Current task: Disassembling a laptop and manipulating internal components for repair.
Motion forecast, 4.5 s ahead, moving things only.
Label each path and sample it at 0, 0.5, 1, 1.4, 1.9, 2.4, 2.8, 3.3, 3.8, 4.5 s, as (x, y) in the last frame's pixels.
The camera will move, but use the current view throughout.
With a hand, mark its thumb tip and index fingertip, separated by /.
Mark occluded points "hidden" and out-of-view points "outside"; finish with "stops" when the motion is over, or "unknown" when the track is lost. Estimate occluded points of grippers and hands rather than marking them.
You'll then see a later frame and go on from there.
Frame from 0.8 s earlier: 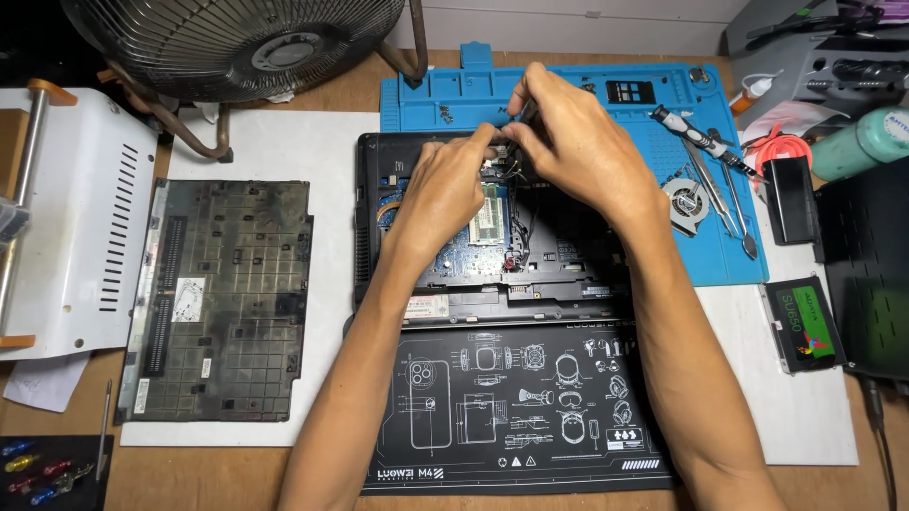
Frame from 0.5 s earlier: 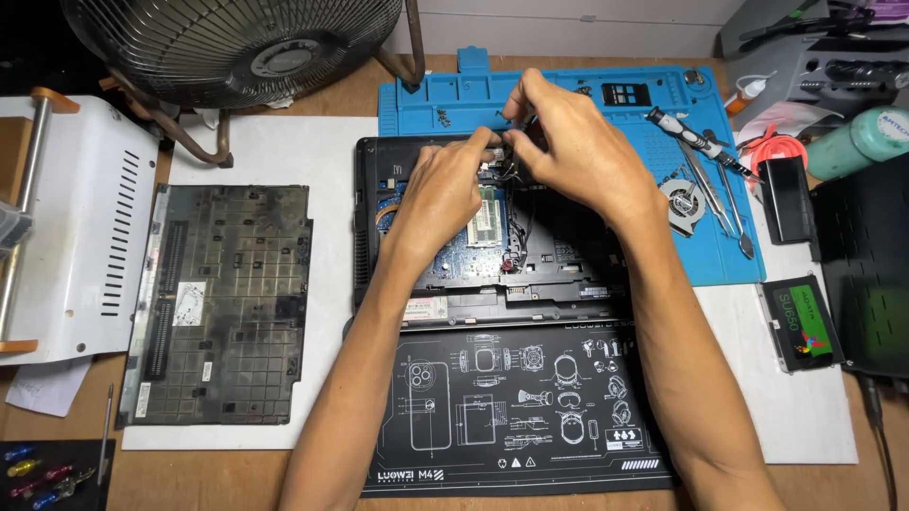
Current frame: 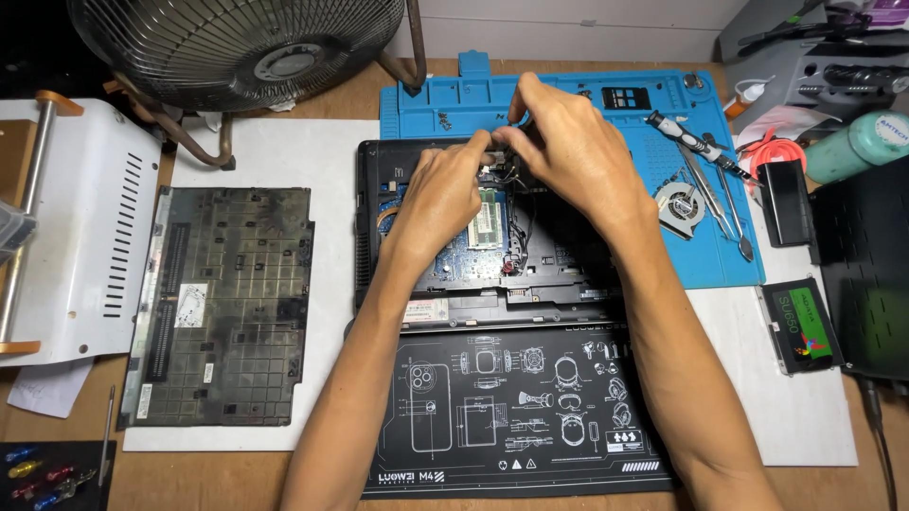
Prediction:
dark precision screwdriver with silver cap: (523, 128) (526, 128) (526, 136) (525, 135) (527, 130) (528, 133) (531, 133) (577, 103) (567, 106) (527, 120)
left hand: (459, 179)/(493, 148) (457, 181)/(496, 146) (459, 183)/(496, 145) (458, 182)/(495, 147) (458, 180)/(494, 151) (455, 182)/(495, 150) (459, 183)/(495, 150) (457, 183)/(493, 149) (461, 178)/(496, 153) (493, 157)/(478, 141)
right hand: (499, 133)/(524, 121) (514, 134)/(524, 118) (524, 143)/(516, 119) (515, 137)/(516, 123) (503, 131)/(531, 122) (514, 142)/(525, 123) (517, 146)/(531, 120) (563, 107)/(580, 95) (553, 112)/(564, 102) (531, 120)/(536, 110)

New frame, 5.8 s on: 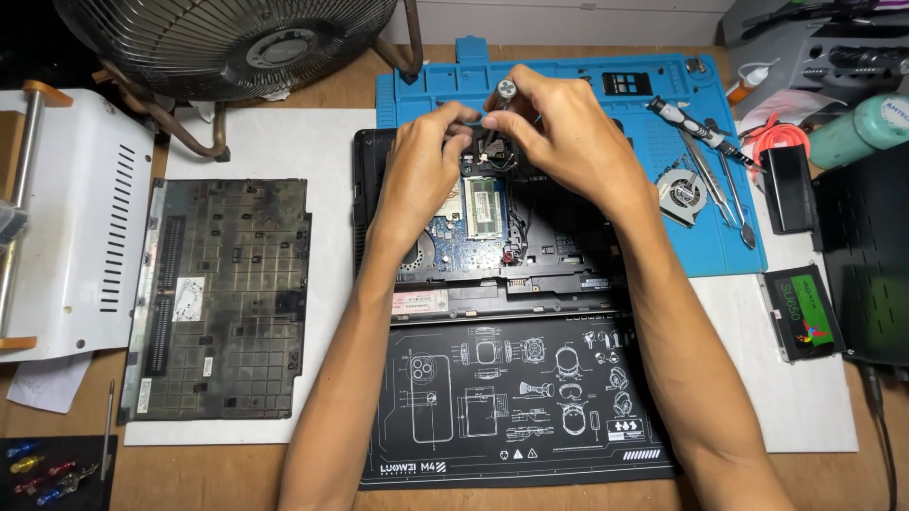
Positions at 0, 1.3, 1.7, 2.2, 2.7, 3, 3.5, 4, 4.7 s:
dark precision screwdriver with silver cap: (496, 114) (495, 111) (496, 113) (494, 114) (492, 114) (496, 114) (494, 116) (494, 114) (539, 81)
left hand: (462, 136)/(480, 122) (473, 142)/(484, 111) (472, 153)/(503, 89) (473, 149)/(494, 136) (502, 138)/(497, 131) (505, 135)/(483, 121) (502, 130)/(488, 129) (492, 137)/(496, 140) (520, 122)/(521, 101)
right hand: (484, 117)/(501, 116) (483, 106)/(503, 100) (486, 106)/(506, 99) (479, 108)/(504, 104) (474, 112)/(497, 108) (477, 116)/(505, 107) (473, 117)/(500, 110) (477, 115)/(500, 102) (526, 72)/(554, 85)

